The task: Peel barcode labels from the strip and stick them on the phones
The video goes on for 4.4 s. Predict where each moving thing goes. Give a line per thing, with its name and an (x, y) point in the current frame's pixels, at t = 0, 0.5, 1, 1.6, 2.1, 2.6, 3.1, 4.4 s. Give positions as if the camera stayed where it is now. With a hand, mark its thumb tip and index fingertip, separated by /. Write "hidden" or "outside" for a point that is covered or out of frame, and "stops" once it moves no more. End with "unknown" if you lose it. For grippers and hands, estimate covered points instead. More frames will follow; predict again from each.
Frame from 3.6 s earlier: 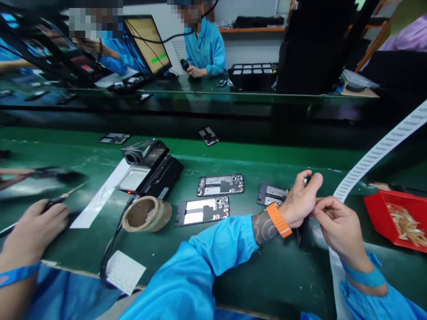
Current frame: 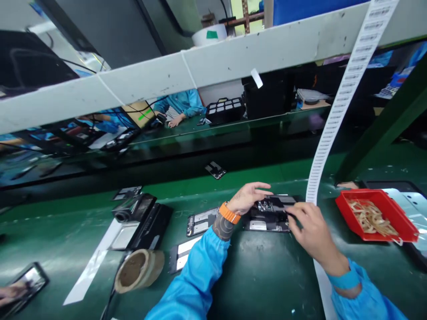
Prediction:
black phone with exposed back: (274, 206) (239, 157) (225, 139) stops
black phone with exposed back: (265, 225) (265, 225) (265, 225) (265, 225) (265, 225) (265, 225) (265, 225) (256, 196)
right hand: (292, 216)/(288, 215) (307, 199)/(305, 199) (312, 203)/(307, 200) (320, 258)/(311, 235) (320, 257)/(313, 246) (326, 259)/(319, 253) (329, 259)/(328, 258) (266, 214)/(270, 213)

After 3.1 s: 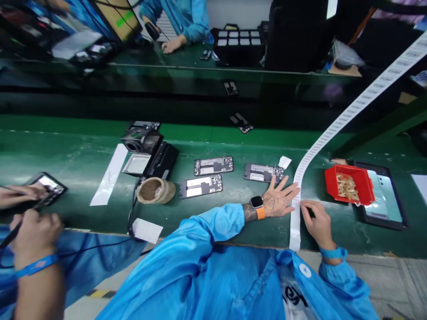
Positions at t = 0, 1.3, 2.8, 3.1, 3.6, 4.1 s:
black phone with exposed back: (262, 172) (265, 154) (268, 161) (272, 166) stops
small white sticker sheet: (285, 163) (285, 163) (287, 165) (290, 164) (296, 162) (293, 164)
left hand: (293, 205)/(298, 187) (254, 139)/(280, 145) (269, 153)/(281, 153) (275, 161)/(285, 164) (280, 166)/(288, 165) (279, 165)/(286, 164)
right hand: (303, 208)/(302, 208) (271, 170)/(274, 169) (290, 162)/(294, 160) (293, 161)/(296, 162) (301, 158)/(298, 162) (298, 160)/(290, 163)

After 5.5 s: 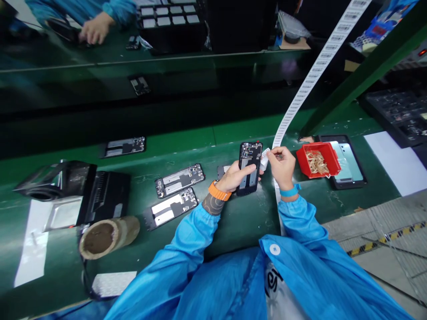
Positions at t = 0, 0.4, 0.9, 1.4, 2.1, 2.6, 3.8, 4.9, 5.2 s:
left hand: (256, 165)/(259, 165) (241, 145)/(258, 158) (253, 152)/(256, 159) (256, 155)/(258, 156) (252, 151)/(253, 154) (250, 151)/(253, 153) (254, 153)/(254, 156) stops
right hand: (269, 152)/(271, 155) (262, 156)/(269, 160) (254, 163)/(261, 167) (257, 162)/(264, 165) (256, 166)/(262, 168) (251, 173)/(258, 174) stops

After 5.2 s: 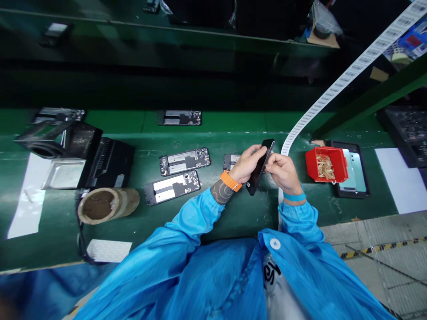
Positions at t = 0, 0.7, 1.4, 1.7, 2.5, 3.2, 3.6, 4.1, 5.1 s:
black phone with exposed back: (260, 166) (259, 165) (253, 160) (252, 160) (247, 155) (253, 161) stops
left hand: (268, 147)/(266, 151) (264, 144)/(265, 146) (249, 137)/(259, 141) (246, 137)/(258, 140) (232, 140)/(252, 132) (248, 137)/(251, 134) (256, 141)/(255, 136) (259, 142)/(256, 137) (256, 141)/(260, 139)
right hand: (264, 167)/(269, 170) (262, 165)/(268, 167) (260, 163)/(265, 164) (257, 165)/(261, 164) (248, 171)/(249, 167) (255, 162)/(255, 157) (256, 161)/(257, 161) (256, 161)/(258, 161) (257, 162)/(258, 165)

